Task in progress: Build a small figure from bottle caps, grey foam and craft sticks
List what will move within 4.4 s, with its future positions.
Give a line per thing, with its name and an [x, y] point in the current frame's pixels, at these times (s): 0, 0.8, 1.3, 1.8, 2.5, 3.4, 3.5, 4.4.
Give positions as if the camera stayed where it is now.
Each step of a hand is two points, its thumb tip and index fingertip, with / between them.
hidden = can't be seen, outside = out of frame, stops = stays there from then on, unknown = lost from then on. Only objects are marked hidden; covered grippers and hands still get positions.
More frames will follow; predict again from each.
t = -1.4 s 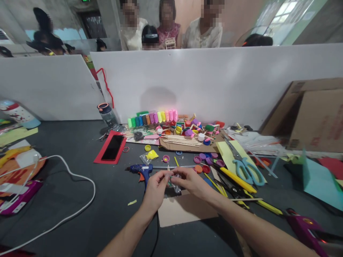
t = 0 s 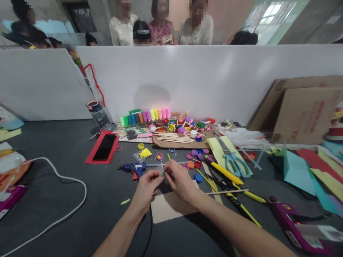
small clear plastic bag with green clay: [162, 176] [161, 175] [158, 173] [160, 171] [160, 168] [162, 185] [161, 187] [166, 187]
thin rubber band: [118, 148] [118, 148] [118, 148] [129, 146] [159, 167] hidden hidden hidden
left hand: [166, 176]/[163, 177] [156, 173]/[155, 177] [130, 156]/[129, 152] [133, 146]/[132, 146] [155, 168]/[155, 168] [160, 188]/[156, 189] [161, 188]/[155, 187] [163, 184]/[157, 191]
right hand: [167, 172]/[165, 174] [167, 168]/[168, 173] [164, 165]/[167, 171] [168, 164]/[168, 167] [165, 165]/[163, 165] [160, 187]/[161, 183] [160, 189]/[163, 187] [180, 176]/[183, 174]

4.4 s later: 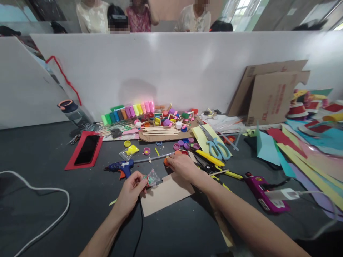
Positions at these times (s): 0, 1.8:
small clear plastic bag with green clay: [153, 179] [141, 195]
left hand: [149, 177]/[144, 185] [136, 186]/[141, 188]
right hand: [168, 167]/[170, 165] [142, 179]/[143, 174]

